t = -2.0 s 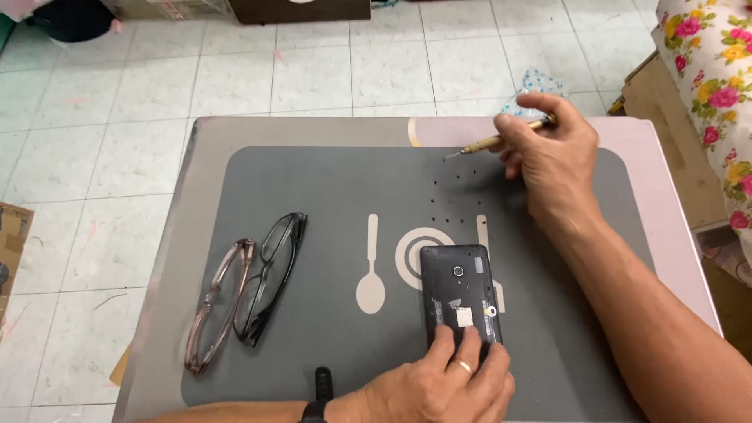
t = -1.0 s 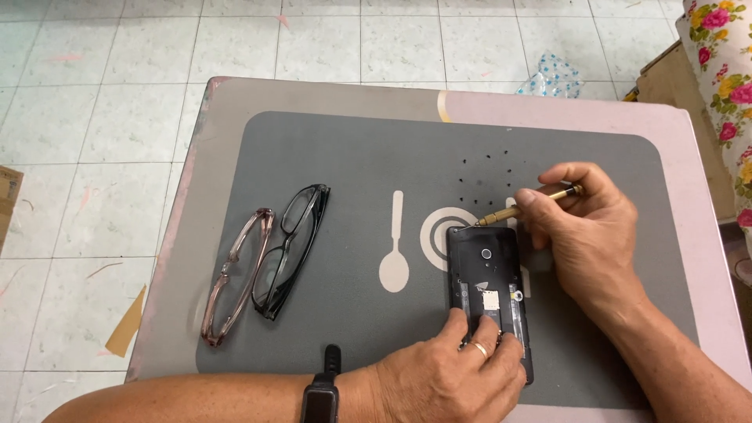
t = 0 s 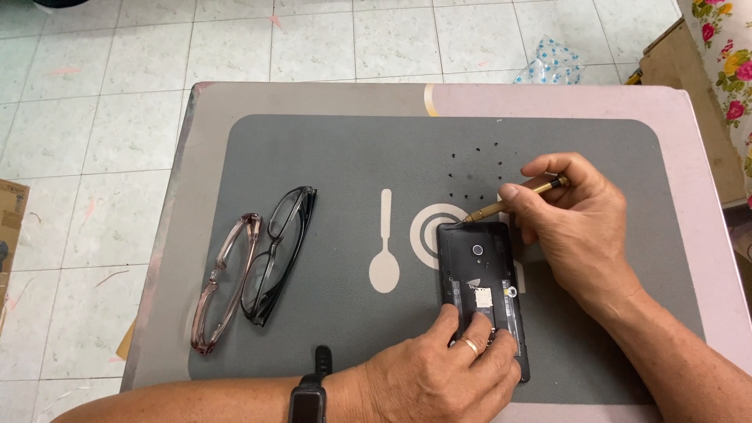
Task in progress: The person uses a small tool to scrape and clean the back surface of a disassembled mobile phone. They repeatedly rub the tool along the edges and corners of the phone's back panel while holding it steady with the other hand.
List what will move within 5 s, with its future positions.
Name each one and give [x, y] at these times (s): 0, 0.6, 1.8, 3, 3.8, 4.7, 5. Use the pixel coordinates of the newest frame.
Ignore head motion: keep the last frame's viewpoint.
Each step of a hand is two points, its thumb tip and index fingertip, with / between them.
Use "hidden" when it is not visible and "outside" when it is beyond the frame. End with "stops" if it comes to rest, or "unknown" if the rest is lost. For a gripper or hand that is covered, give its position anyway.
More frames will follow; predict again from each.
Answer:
small gold precision screwdriver: [509, 202] [507, 202] [497, 213] hidden hidden [468, 203] hidden
left hand: [507, 362]/[495, 357] [515, 359]/[497, 361] [500, 362]/[499, 355] [497, 378]/[506, 357] [500, 380]/[507, 356] [499, 389]/[501, 318] [497, 390]/[501, 320]
right hand: [505, 187]/[525, 177] [503, 184]/[521, 175] [487, 212]/[491, 192] [449, 199]/[438, 181] [452, 194]/[425, 179] [463, 199]/[433, 180] [455, 194]/[440, 184]

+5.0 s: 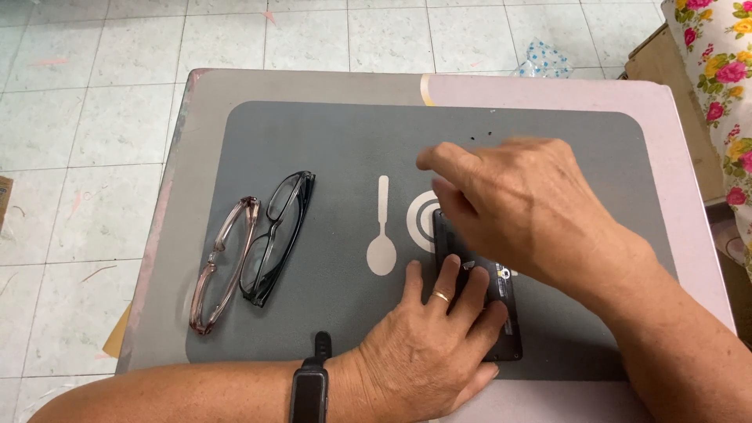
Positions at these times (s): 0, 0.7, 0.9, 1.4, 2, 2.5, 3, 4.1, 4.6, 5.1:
small gold precision screwdriver: hidden hidden hidden [460, 194] [458, 192] [462, 189] [465, 179] hidden hidden hidden
right hand: [452, 179]/[437, 169] [439, 185]/[432, 177] [457, 179]/[418, 171] [461, 198]/[415, 181] [454, 192]/[414, 171] [437, 193]/[421, 162] [451, 182]/[431, 145] [451, 179]/[427, 160] [468, 186]/[430, 159] [453, 188]/[443, 172]

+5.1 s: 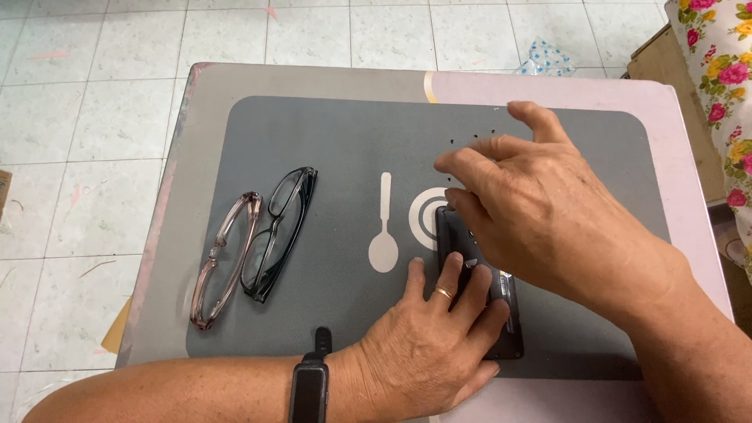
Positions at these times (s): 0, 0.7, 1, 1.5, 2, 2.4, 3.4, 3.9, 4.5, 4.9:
right hand: [456, 184]/[447, 168] [450, 186]/[449, 167] [461, 188]/[452, 167] [465, 181]/[457, 168] [453, 196]/[427, 158] [465, 197]/[430, 168] [455, 185]/[433, 151] [464, 187]/[435, 153] [458, 183]/[436, 154] [463, 184]/[435, 164]

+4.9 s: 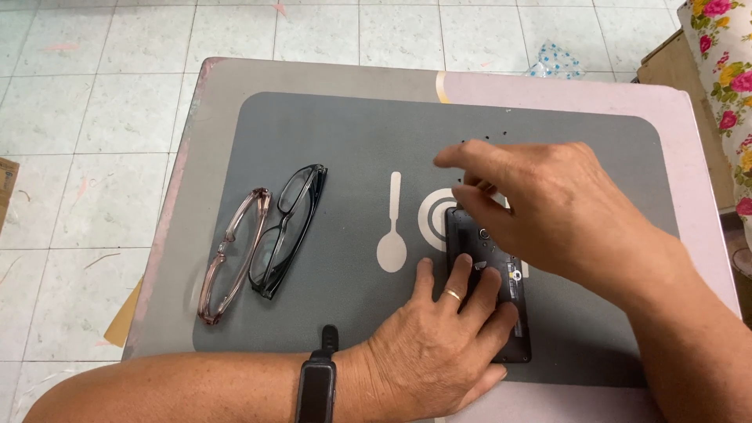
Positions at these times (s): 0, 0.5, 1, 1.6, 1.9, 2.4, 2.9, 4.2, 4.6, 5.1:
right hand: [475, 186]/[447, 165] [487, 205]/[432, 173] [492, 192]/[473, 184] [477, 182]/[453, 170] [483, 184]/[439, 161] [459, 178]/[441, 161] [475, 196]/[431, 155] [474, 179]/[452, 169] [483, 180]/[455, 173] [476, 179]/[442, 164]

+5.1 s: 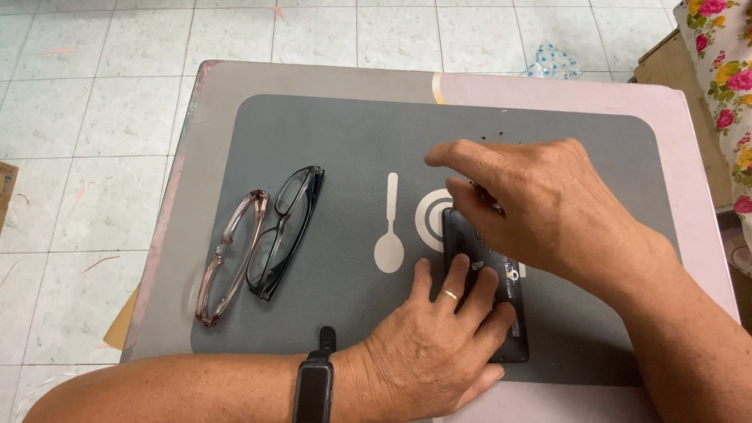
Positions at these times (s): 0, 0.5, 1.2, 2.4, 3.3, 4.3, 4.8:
left hand: [499, 373]/[505, 302] [500, 373]/[505, 304] [499, 371]/[502, 303] [496, 365]/[503, 306] [509, 364]/[514, 327] [469, 353]/[505, 357] [494, 397]/[532, 351]
right hand: [472, 179]/[439, 164] [454, 199]/[426, 145] [471, 190]/[425, 158] [472, 190]/[435, 166] [450, 172]/[446, 174] [468, 176]/[432, 161] [464, 172]/[437, 154]

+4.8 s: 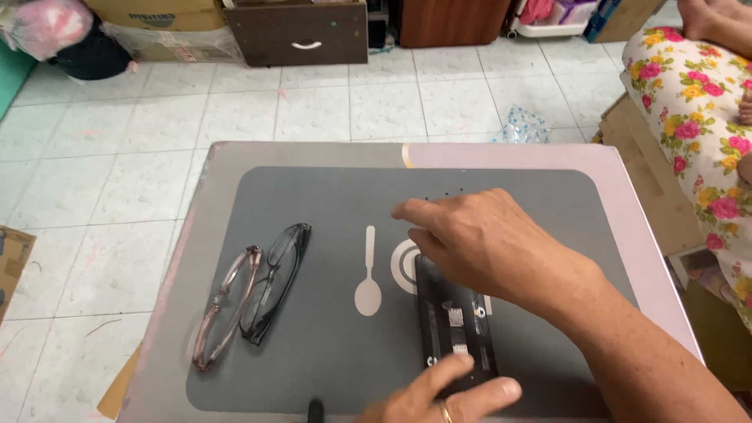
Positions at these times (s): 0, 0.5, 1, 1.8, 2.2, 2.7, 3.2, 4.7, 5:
left hand: outside/[501, 388] outside outside/[503, 412] [483, 422]/[521, 385] outside/[526, 396] outside/[496, 408] stops
right hand: [426, 226]/[404, 212] [407, 258]/[379, 246] [423, 235]/[411, 225] [403, 257]/[391, 209] [421, 252]/[381, 227] [435, 230]/[398, 226] [421, 229]/[410, 221] [433, 241]/[393, 229] [432, 231]/[399, 216]

